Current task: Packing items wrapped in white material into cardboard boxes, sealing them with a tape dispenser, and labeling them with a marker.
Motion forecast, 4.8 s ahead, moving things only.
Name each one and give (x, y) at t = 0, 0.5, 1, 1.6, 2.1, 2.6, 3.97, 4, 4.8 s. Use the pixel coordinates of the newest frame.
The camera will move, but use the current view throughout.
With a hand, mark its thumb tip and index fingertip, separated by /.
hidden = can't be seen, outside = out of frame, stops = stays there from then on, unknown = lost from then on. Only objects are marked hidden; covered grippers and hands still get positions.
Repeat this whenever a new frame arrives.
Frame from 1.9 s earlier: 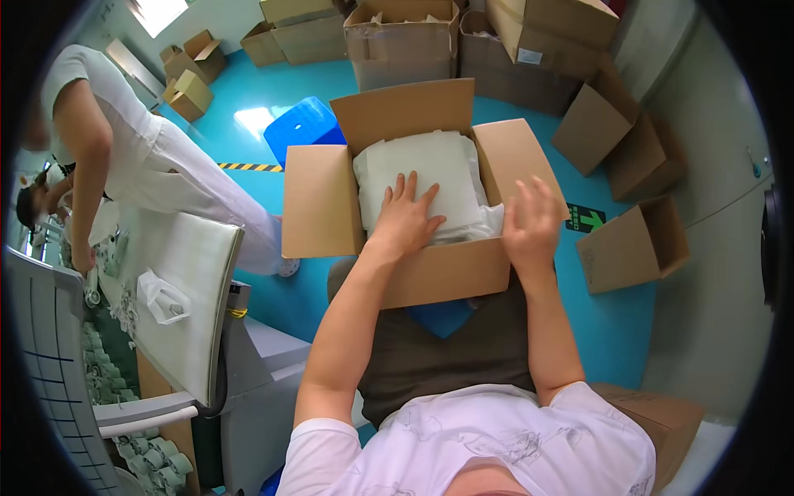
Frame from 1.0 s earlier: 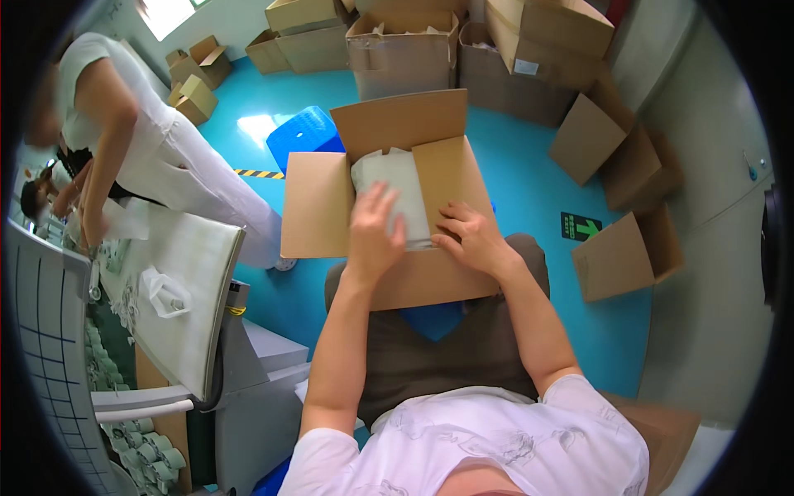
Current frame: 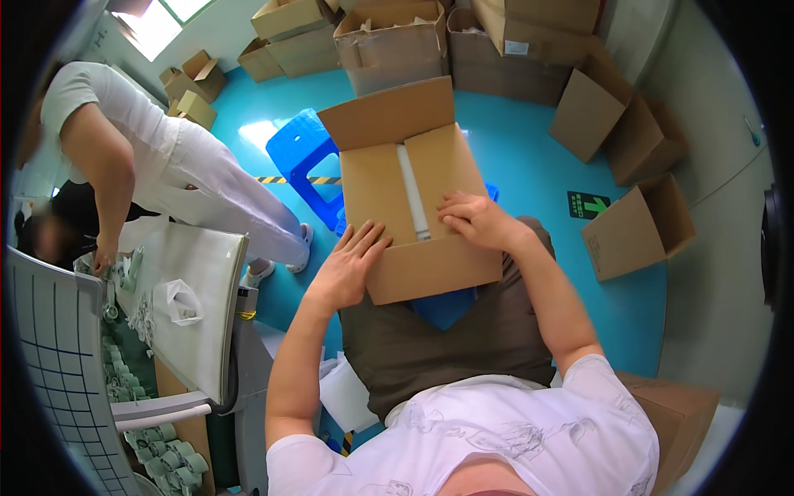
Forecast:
packed cardboard box: (414, 201) (412, 207) (415, 190) (417, 181) (414, 191) (419, 195) (418, 207) (421, 204) (424, 213)
left hand: (359, 277)/(388, 238) (360, 294)/(383, 230) (373, 220)/(333, 192) (369, 117)/(348, 88) (396, 191)/(381, 175) (359, 173)/(368, 174) (380, 244)/(376, 235) (378, 261)/(375, 254) (318, 478)/(328, 479)
right hand: (449, 219)/(445, 214) (503, 157)/(487, 163) (506, 185)/(502, 172) (430, 243)/(430, 215) (435, 199)/(440, 171) (450, 168)/(466, 159) (451, 190)/(446, 170) (451, 190)/(446, 170) (455, 173)/(450, 154)

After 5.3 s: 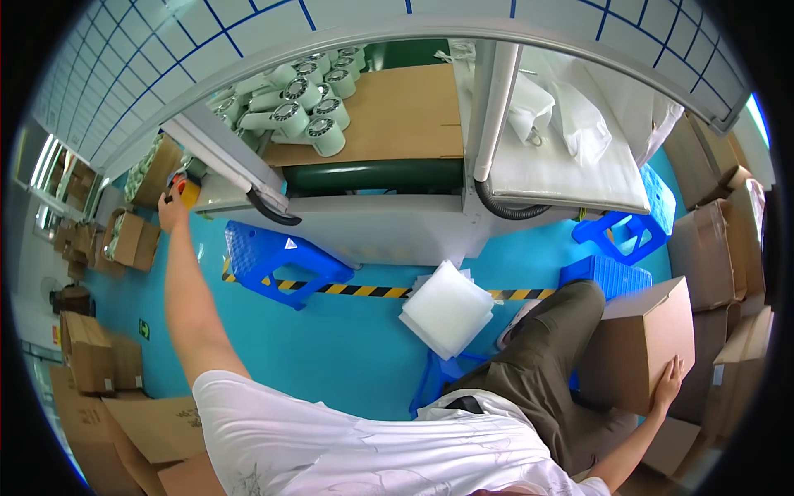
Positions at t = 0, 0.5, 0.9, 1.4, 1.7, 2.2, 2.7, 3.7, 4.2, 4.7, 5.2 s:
packed cardboard box: (638, 347) (645, 349) (645, 345) (652, 349) (657, 349) (657, 352) (645, 348) (635, 353) stops
orange and blue tape dispenser: (185, 190) (183, 186) (175, 184) (519, 380) (679, 355) (681, 346) (687, 349) (678, 346) (679, 348) (679, 342) (677, 327)
black marker: hidden hidden hidden hidden hidden (668, 360) (652, 332) (670, 315) (673, 318) (672, 310) (655, 268)
left hand: (173, 185)/(161, 193) (175, 176)/(165, 182) (175, 185)/(163, 177) (388, 341)/(385, 319) (609, 348)/(628, 336) (664, 362)/(682, 348) (652, 340)/(660, 315) (690, 322)/(685, 324) (691, 324)/(687, 331) (688, 318)/(685, 321) (670, 276)/(666, 278)
right hand: (671, 363)/(678, 355) (673, 371)/(678, 362) (664, 362)/(670, 355) (662, 359)/(669, 355) (673, 355)/(669, 353) (681, 357)/(675, 362) (689, 363)/(701, 349) (680, 359)/(692, 345) (680, 360)/(693, 347) (683, 356)/(698, 337) (678, 344)/(690, 313)

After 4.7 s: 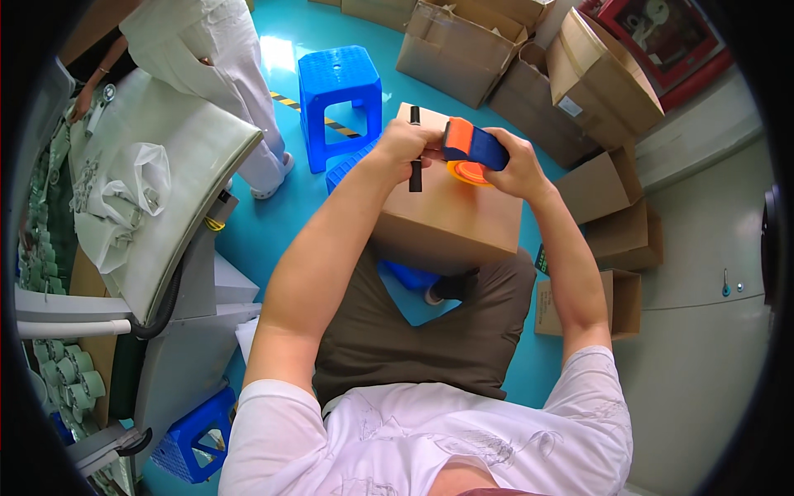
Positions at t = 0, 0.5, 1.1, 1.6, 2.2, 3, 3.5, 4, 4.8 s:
packed cardboard box: (449, 205) (449, 205) (449, 205) (449, 199) (447, 188) (442, 190) (453, 182) (451, 185) (447, 188)
orange and blue tape dispenser: (474, 151) (447, 147) (437, 153) (440, 148) (540, 193) (538, 195) (572, 215) (516, 236) (563, 216)
black marker: (416, 149) (362, 136) (362, 178) (374, 156) (373, 149) (466, 142) (475, 203) (477, 199) (430, 286)
left hand: (444, 132)/(446, 137) (386, 121)/(385, 126) (382, 169)/(379, 175) (391, 145)/(375, 167) (395, 144)/(377, 157) (473, 143)/(465, 124) (470, 200)/(486, 174) (481, 216)/(480, 214) (422, 281)/(446, 254)
right hand: (487, 164)/(483, 130) (460, 166)/(436, 130) (447, 156)/(420, 141) (436, 150)/(412, 145) (546, 195)/(518, 183) (529, 196)/(509, 186) (570, 224)/(549, 211) (519, 237)/(514, 228) (558, 220)/(559, 213)

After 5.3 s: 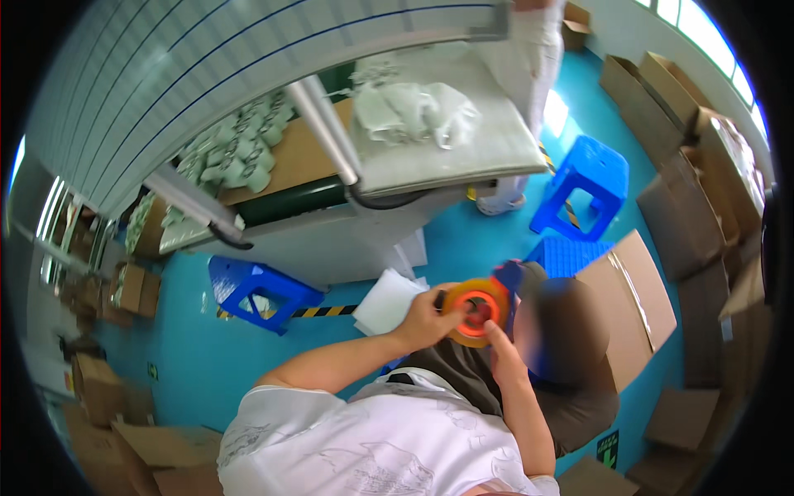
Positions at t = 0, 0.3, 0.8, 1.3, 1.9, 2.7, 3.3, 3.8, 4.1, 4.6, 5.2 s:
orange and blue tape dispenser: (480, 308) (241, 262) (181, 230) (172, 233) stops
black marker: (440, 300) (268, 308) (193, 251) (231, 282) (499, 308) (648, 416) (652, 282) (651, 287) (653, 286) (670, 297) (605, 348)
left hand: (470, 309)/(467, 290) (238, 275)/(251, 280) (174, 226)/(185, 234) (204, 259)/(217, 261) (496, 270)/(525, 284) (575, 332)/(540, 354) (618, 284)/(606, 280) (617, 285)/(603, 282) (616, 284)/(601, 282) (618, 284)/(604, 281) (593, 295)/(574, 320)
right hand: (488, 321)/(510, 289) (478, 313)/(475, 299) (525, 327)/(524, 321) (520, 327)/(519, 321) (499, 341)/(509, 328) (659, 408)/(650, 403) (645, 269)/(647, 267) (646, 274)/(645, 275) (649, 274)/(648, 274) (670, 282)/(673, 281) (613, 335)/(606, 328)

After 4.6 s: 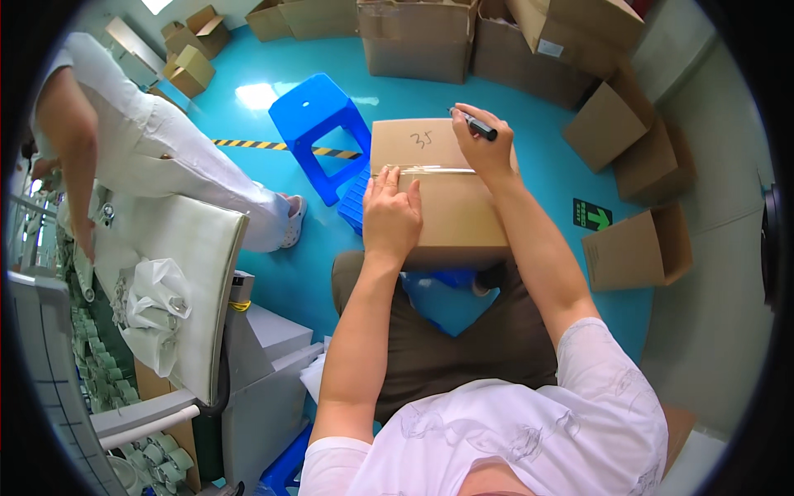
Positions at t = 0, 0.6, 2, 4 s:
black marker: (474, 123) (475, 246) (326, 411) hidden
left hand: (417, 184)/(407, 194) (406, 235)/(424, 261) (344, 424)/(349, 423) outside
right hand: (457, 114)/(460, 108) (465, 239)/(451, 243) (375, 394)/(366, 391) (546, 189)/(541, 184)

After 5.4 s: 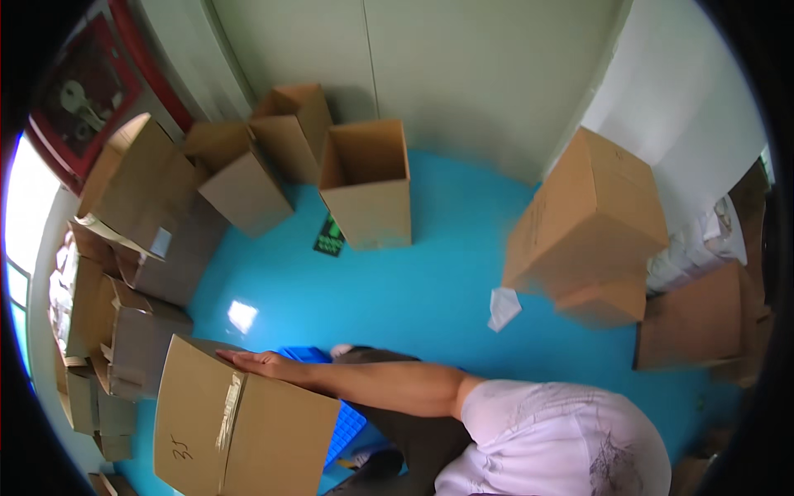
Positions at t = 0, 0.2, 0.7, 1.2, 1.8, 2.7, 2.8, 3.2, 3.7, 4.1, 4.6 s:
packed cardboard box: (242, 422) (229, 392) (410, 282) (449, 296) (454, 298) (471, 244) (471, 235) stops
empty open cardboard box: (367, 184) (367, 184) (367, 184) (367, 184) (367, 184) (367, 184) (367, 184) (367, 184) (358, 198) (228, 242) (245, 437)
left hand: (211, 485)/(215, 470) (186, 462)/(193, 441) (339, 313)/(347, 294) (408, 298)/(411, 298) (443, 335)/(416, 336) (448, 279)/(432, 258) (446, 271)/(429, 252) (411, 289)/(410, 293) (356, 493)/(363, 491) outside outside
right hand: (232, 358)/(217, 359) (254, 291)/(232, 284) (471, 222)/(448, 219) (495, 258)/(478, 255) (515, 313)/(510, 308) (462, 286)/(460, 274) (462, 275)/(460, 264) (398, 261)/(393, 249) (375, 222)/(374, 222) (315, 299)/(300, 306) (277, 468)/(267, 472)

